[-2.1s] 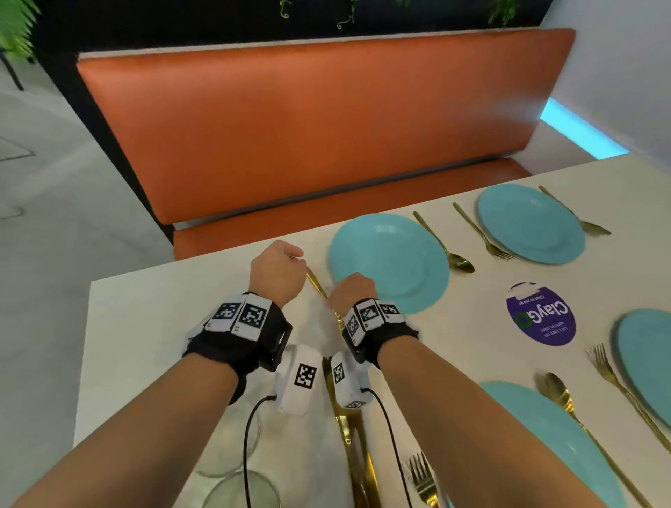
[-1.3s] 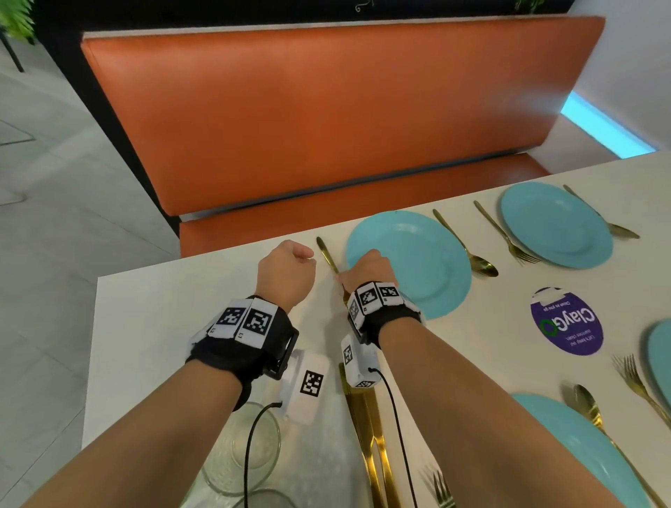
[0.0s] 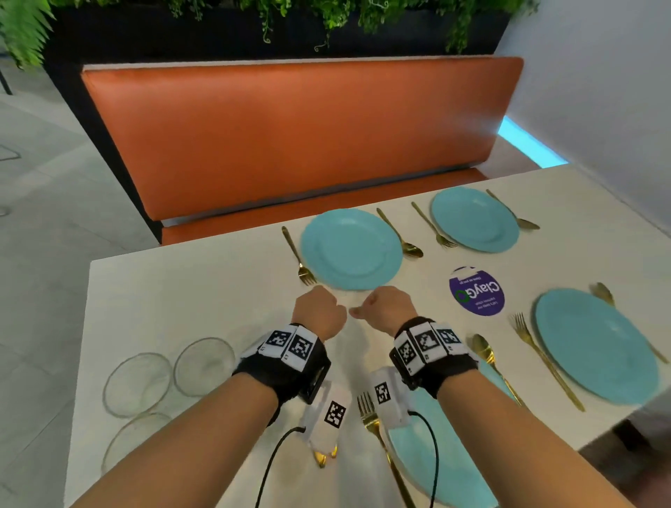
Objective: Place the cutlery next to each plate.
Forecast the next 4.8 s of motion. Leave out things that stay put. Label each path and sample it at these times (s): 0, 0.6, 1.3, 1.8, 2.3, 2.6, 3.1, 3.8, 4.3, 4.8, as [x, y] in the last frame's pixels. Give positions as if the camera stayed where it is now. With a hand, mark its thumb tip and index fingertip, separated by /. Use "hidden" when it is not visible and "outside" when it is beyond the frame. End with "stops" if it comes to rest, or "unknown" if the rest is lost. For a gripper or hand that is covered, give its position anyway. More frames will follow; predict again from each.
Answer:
gold knife: hidden hidden hidden [349, 376] [387, 373] [405, 378] [361, 458] [365, 455] [370, 455] [379, 465]
gold knife: hidden [304, 357] [315, 365] [330, 382] [354, 381] [363, 385] [322, 334] [330, 339] [334, 340] [356, 348]
left hand: [338, 304]/[328, 305] [319, 402]/[294, 388] [315, 406]/[308, 402] [335, 416]/[341, 413] [360, 406]/[370, 398] [372, 400]/[383, 412] [324, 363]/[332, 369] [331, 367]/[338, 366] [334, 367]/[341, 365] [358, 374]/[364, 374]
right hand: [349, 306]/[364, 315] [368, 411]/[380, 421] [346, 454]/[359, 465] [352, 408]/[355, 425] [370, 401]/[357, 395] [383, 396]/[376, 401] [359, 458]/[367, 468] [363, 457]/[399, 449] [369, 459]/[407, 454] [393, 401]/[410, 414]

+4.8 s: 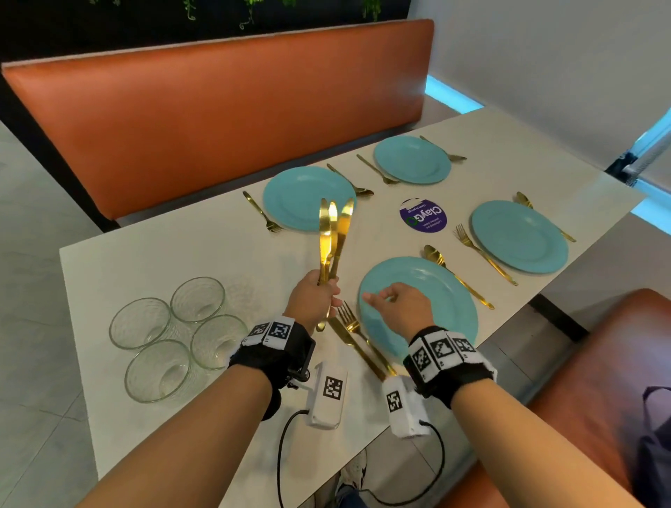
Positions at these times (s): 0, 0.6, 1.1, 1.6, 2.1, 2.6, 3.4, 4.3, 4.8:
gold knife: [342, 236] [454, 201] [484, 238] [488, 240] [491, 234] [435, 223] stops
gold knife: hidden hidden hidden hidden hidden [425, 180] [392, 192] [372, 182] [372, 181]
gold knife: [326, 257] [412, 212] [409, 188] [415, 191] [414, 194] [415, 193] [372, 164] [326, 155] [331, 157]
left hand: [331, 277]/[337, 277] [417, 236]/[424, 238] [414, 205]/[414, 209] [421, 202]/[418, 207] [421, 204]/[415, 208] [420, 198]/[419, 204] [375, 170]/[380, 176] [327, 162]/[330, 166] [331, 164]/[334, 168]
right hand: [364, 291]/[379, 300] [428, 229]/[431, 234] [480, 261]/[476, 265] [485, 262]/[483, 267] [484, 262]/[497, 261] [473, 235]/[483, 237] [402, 187]/[399, 190] [382, 190]/[389, 188] [380, 192]/[379, 194]

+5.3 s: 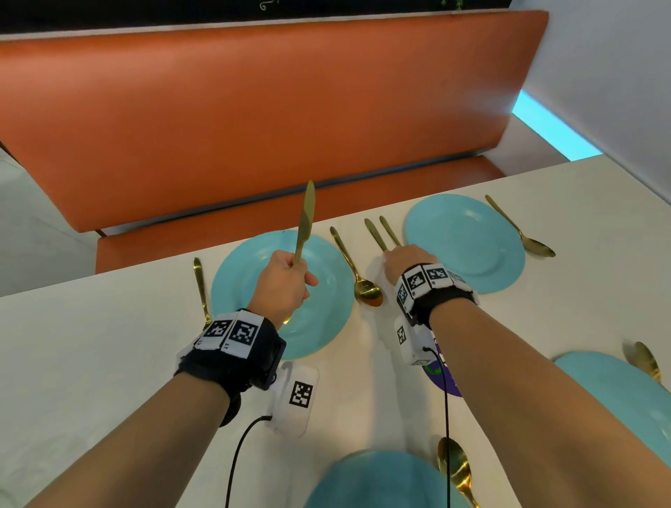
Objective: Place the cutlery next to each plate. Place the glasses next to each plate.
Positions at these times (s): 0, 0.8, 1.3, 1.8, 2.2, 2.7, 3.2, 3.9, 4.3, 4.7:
gold knife: [380, 241] [388, 255] [393, 264] stops
gold knife: [301, 241] [315, 248] [291, 325] [195, 354] [159, 346] [167, 329] [177, 306] [192, 326] stops
left hand: [298, 255]/[304, 259] [303, 268]/[312, 270] [289, 333]/[284, 304] [105, 293]/[70, 321] [81, 306]/[65, 324] [90, 305]/[91, 319] [87, 305]/[67, 324] [88, 306]/[70, 324] [104, 356]/[99, 388] outside
right hand: [392, 259]/[394, 262] [355, 238]/[345, 221] [292, 319]/[291, 316] [179, 343]/[212, 333] [163, 357]/[184, 342] [169, 331]/[195, 320] [181, 303]/[192, 308] [182, 301]/[202, 307] [197, 391]/[249, 383] outside

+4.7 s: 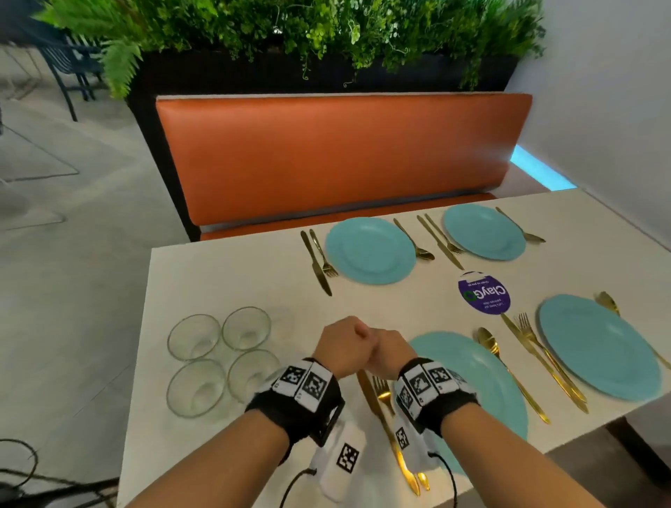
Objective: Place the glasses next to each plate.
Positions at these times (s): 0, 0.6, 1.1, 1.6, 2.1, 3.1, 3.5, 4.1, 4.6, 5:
clear textured glass: [254, 375] [254, 375] [260, 379] [291, 367] [474, 297] [576, 268] [572, 264] stops
clear textured glass: [198, 389] [198, 389] [205, 387] [218, 396] [388, 312] [493, 233] [496, 231] [502, 237] [524, 249] [520, 265]
left hand: [372, 330]/[368, 337] [249, 446]/[228, 462] [230, 413]/[181, 378] [243, 423]/[214, 382] [412, 342]/[385, 302] [509, 253]/[485, 230] [509, 252]/[488, 229] [519, 257]/[489, 235] [530, 274]/[518, 248] [526, 288]/[495, 253]
right hand: [356, 355]/[360, 352] [275, 423]/[299, 365] [241, 416]/[273, 360] [274, 397]/[302, 357] [450, 313]/[480, 294] [553, 270]/[582, 279] [553, 268]/[582, 274] [552, 276]/[584, 284] [516, 263]/[516, 244] [505, 280]/[515, 264]

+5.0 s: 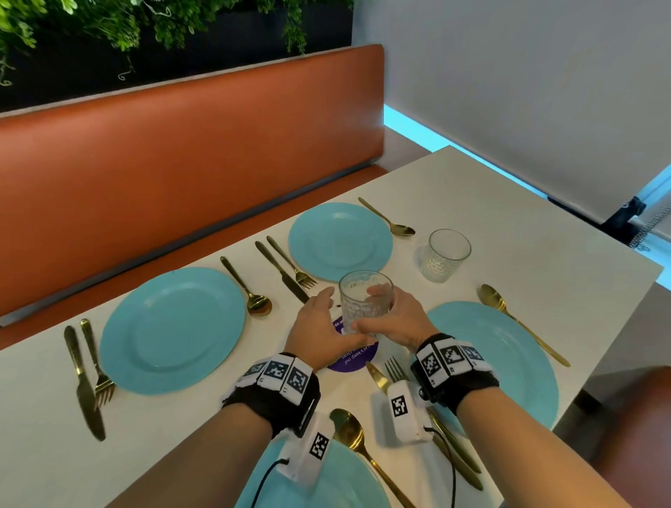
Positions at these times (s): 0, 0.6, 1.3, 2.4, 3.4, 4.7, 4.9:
clear textured glass: outside outside outside outside [266, 361] [299, 355] [299, 355]
clear textured glass: outside outside outside outside [60, 439] [147, 442] [150, 451]
left hand: [376, 338]/[338, 287] [332, 330]/[311, 305] outside outside [131, 447]/[92, 408] [183, 472]/[166, 405] [183, 480]/[166, 410]
right hand: [352, 328]/[366, 294] [355, 327]/[386, 292] [260, 446]/[302, 394] outside [246, 391]/[294, 350] [310, 396]/[359, 334] [315, 404]/[361, 341]

